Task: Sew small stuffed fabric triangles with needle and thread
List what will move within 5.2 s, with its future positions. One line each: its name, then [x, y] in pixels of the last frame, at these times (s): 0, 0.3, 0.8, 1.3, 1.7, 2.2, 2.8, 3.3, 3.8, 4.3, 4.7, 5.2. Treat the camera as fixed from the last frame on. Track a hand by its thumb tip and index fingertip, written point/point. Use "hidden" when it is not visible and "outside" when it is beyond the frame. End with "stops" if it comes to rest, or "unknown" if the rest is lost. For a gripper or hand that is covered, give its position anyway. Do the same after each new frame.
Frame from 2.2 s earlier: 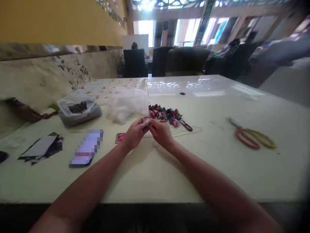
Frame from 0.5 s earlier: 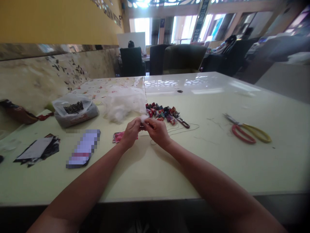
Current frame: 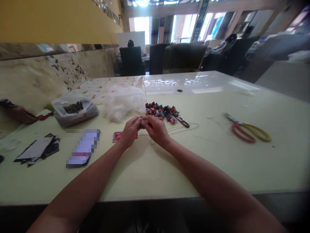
left hand: [142, 118]/[145, 118] [140, 116]/[144, 116] [143, 119]/[145, 113] [144, 125]/[147, 117] [142, 125]/[144, 116] [145, 122]/[143, 121] [148, 126]/[147, 128] [143, 123]/[142, 125] [145, 125]/[144, 127] [146, 124]/[144, 127] [146, 123]/[144, 125] [136, 117]/[140, 120]
right hand: [144, 123]/[141, 120] [145, 121]/[142, 125] [145, 124]/[143, 124] [146, 125]/[144, 122] [142, 124]/[142, 127] [146, 119]/[151, 123] [151, 123]/[155, 124] [144, 123]/[147, 122] [148, 123]/[152, 123] [146, 124]/[150, 126] [149, 124]/[151, 123] [144, 124]/[143, 122]

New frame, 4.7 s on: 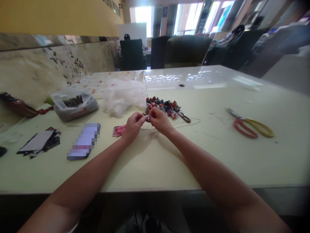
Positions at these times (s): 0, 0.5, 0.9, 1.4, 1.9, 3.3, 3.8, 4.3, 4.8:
small dark patterned fabric triangle pouch: [147, 117] [139, 118] [139, 119] [137, 117] [135, 116] [142, 115] [143, 113] [140, 115] [137, 116]
small wad of white stuffing: [148, 118] [140, 118] hidden hidden hidden hidden hidden hidden hidden
left hand: [146, 117]/[144, 119] [137, 111]/[140, 114] [137, 111]/[141, 114] [133, 111]/[138, 111] [133, 111]/[137, 112] unknown
right hand: [150, 118]/[152, 117] [144, 118]/[143, 116] [141, 126]/[137, 121] [141, 125]/[137, 117] [140, 125]/[136, 120] [146, 112]/[148, 120] [147, 109]/[149, 117] [144, 112]/[148, 120] [142, 121]/[138, 117]

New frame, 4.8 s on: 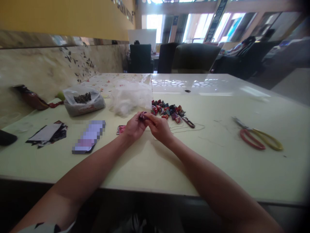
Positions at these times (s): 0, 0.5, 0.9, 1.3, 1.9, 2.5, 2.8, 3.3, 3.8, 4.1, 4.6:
small dark patterned fabric triangle pouch: [142, 116] [142, 118] [141, 116] [142, 117] [145, 120] [149, 115] [149, 115] [149, 117] stops
left hand: [142, 112]/[144, 113] [141, 111]/[144, 113] [137, 111]/[141, 112] [137, 111]/[141, 111] [142, 113]/[149, 113] [151, 114]/[153, 111] [151, 115]/[151, 111] [149, 115]/[149, 115] [150, 116]/[148, 118] [150, 115]/[149, 116] [149, 114]/[149, 114]
right hand: [146, 121]/[143, 118] [145, 123]/[142, 117] [147, 120]/[144, 115] [149, 118]/[146, 115] [147, 120]/[145, 120] [149, 115]/[148, 118] [150, 113]/[152, 117] [148, 115]/[151, 120] stops

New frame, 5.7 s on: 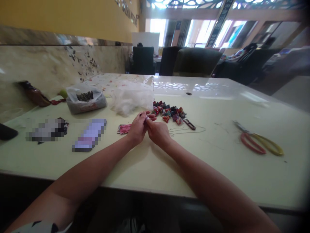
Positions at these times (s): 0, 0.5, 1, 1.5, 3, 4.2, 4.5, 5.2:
small dark patterned fabric triangle pouch: [146, 118] [140, 117] [142, 119] [149, 118] [157, 121] stops
sewing needle with dark thread: [182, 131] [182, 131] [187, 109] [162, 118] [161, 119] [175, 120] [174, 117] [161, 119]
left hand: [146, 112]/[149, 112] [140, 109]/[140, 108] [145, 110]/[143, 112] [156, 121]/[155, 112] [163, 124]/[159, 126] [158, 122]/[156, 126] [158, 123]/[158, 121] [158, 120]/[157, 119]
right hand: [148, 125]/[145, 121] [148, 122]/[143, 117] [189, 109]/[186, 112] [163, 119]/[162, 122] [162, 120]/[161, 122] [178, 121]/[174, 122] [176, 116]/[174, 120] [162, 120]/[162, 124]

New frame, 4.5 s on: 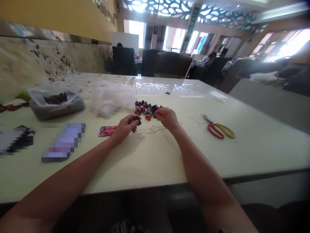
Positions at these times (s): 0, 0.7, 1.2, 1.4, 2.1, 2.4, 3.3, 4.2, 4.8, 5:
sewing needle with dark thread: [155, 115] [141, 118] stops
right hand: [156, 114]/[155, 117] [143, 118]/[143, 122] [144, 118]/[143, 122] [144, 118]/[143, 122] [144, 118]/[144, 122] [143, 119]/[144, 123] [140, 116]/[143, 120] [139, 117]/[142, 120] [143, 116]/[144, 120] [143, 116]/[144, 121]

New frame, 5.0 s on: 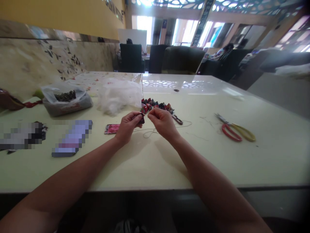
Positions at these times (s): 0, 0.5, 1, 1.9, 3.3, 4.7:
left hand: [143, 116]/[142, 115] [144, 116]/[143, 116] [144, 116]/[143, 117] [143, 116]/[143, 117] [141, 115]/[139, 119] [145, 120]/[143, 108]
right hand: [149, 115]/[151, 119] [149, 116]/[150, 121] [146, 115]/[149, 119] [146, 116]/[150, 119] [143, 122]/[145, 125] [146, 117]/[149, 120]

